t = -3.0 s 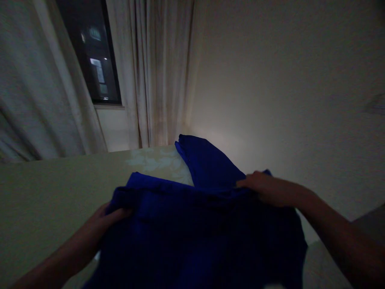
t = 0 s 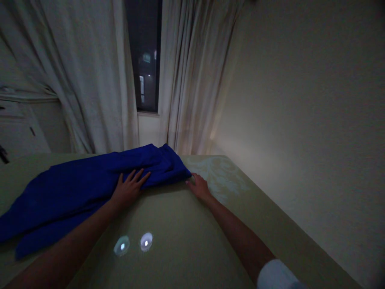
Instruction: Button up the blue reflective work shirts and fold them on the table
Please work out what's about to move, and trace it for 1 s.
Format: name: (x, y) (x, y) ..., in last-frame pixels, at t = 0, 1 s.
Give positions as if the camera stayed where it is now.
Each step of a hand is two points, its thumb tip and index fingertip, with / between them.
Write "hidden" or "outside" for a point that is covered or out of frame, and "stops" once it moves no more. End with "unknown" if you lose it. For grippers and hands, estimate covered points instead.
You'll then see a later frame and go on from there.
blue reflective work shirt: (96, 183) (102, 169)
left hand: (140, 187)/(148, 173) (137, 146)/(133, 146)
right hand: (187, 182)/(189, 172) (208, 203)/(207, 197)

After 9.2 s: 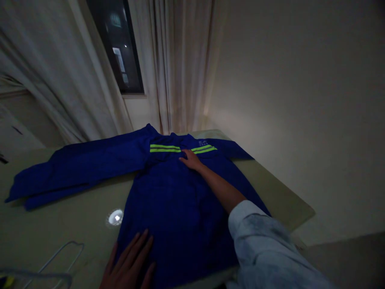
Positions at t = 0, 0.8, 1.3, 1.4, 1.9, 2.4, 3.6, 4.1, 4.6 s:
blue reflective work shirt: (180, 201) (188, 227) (187, 220) (186, 220) (185, 222) (180, 223) (183, 227) (189, 247) (187, 232)
left hand: (149, 268)/(155, 242) outside/(202, 273) outside/(202, 275) outside/(202, 275) outside outside outside outside outside
right hand: (180, 161)/(181, 154) (227, 288)/(220, 283) (204, 274)/(209, 265) (202, 271)/(204, 260) (207, 244)/(201, 241) (198, 220)/(196, 220) (205, 238)/(200, 226) (206, 203)/(204, 193) (190, 167)/(188, 160)

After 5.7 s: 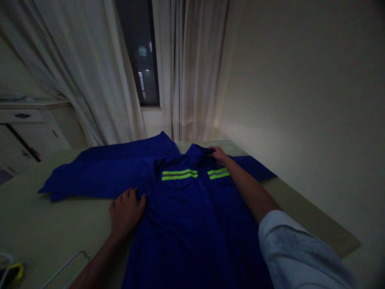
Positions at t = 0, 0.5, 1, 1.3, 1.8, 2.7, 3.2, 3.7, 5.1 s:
blue reflective work shirt: (196, 217) (201, 227) (205, 227) (218, 228) (203, 223) (205, 226) (201, 235) (204, 229) (203, 232)
right hand: (208, 157)/(207, 153) (211, 185)/(207, 179) (222, 176)/(223, 169) (238, 169)/(237, 169) (241, 168)/(244, 162) unknown

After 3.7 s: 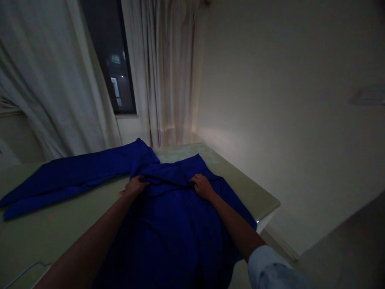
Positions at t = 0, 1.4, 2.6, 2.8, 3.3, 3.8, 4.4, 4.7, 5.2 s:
blue reflective work shirt: (81, 171) (81, 171) (81, 171) (81, 171) (81, 171) (81, 171) (80, 170) (97, 165) (102, 202)
blue reflective work shirt: (174, 217) (173, 218) (171, 248) (172, 180) (171, 184) (219, 189) (213, 161) stops
left hand: (149, 181)/(146, 179) (138, 166)/(134, 159) outside (99, 175)/(103, 177) (144, 217)/(143, 220) (170, 240)/(165, 250) (121, 174)/(120, 167) (117, 167)/(117, 170) (149, 216)/(155, 210)
right hand: (195, 184)/(189, 182) (193, 185)/(192, 175) (258, 211)/(254, 212) (232, 146)/(223, 155) (208, 178)/(202, 179) (190, 200)/(191, 188) (174, 187)/(173, 179) (175, 186)/(174, 178) (186, 167)/(179, 176)

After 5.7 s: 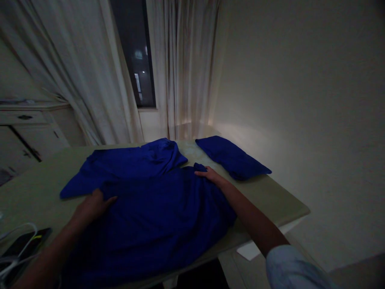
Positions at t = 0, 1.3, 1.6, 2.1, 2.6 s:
blue reflective work shirt: (153, 225) (176, 202) (174, 189) (174, 190) (181, 226)
left hand: (115, 196)/(100, 197) (133, 207)/(133, 211) (134, 135)/(116, 125) (144, 243)/(148, 218) (149, 229)/(151, 210)
right hand: (193, 174)/(197, 172) (227, 189)/(227, 192) (225, 127)/(223, 124) (220, 204)/(214, 196) (221, 201)/(223, 178)

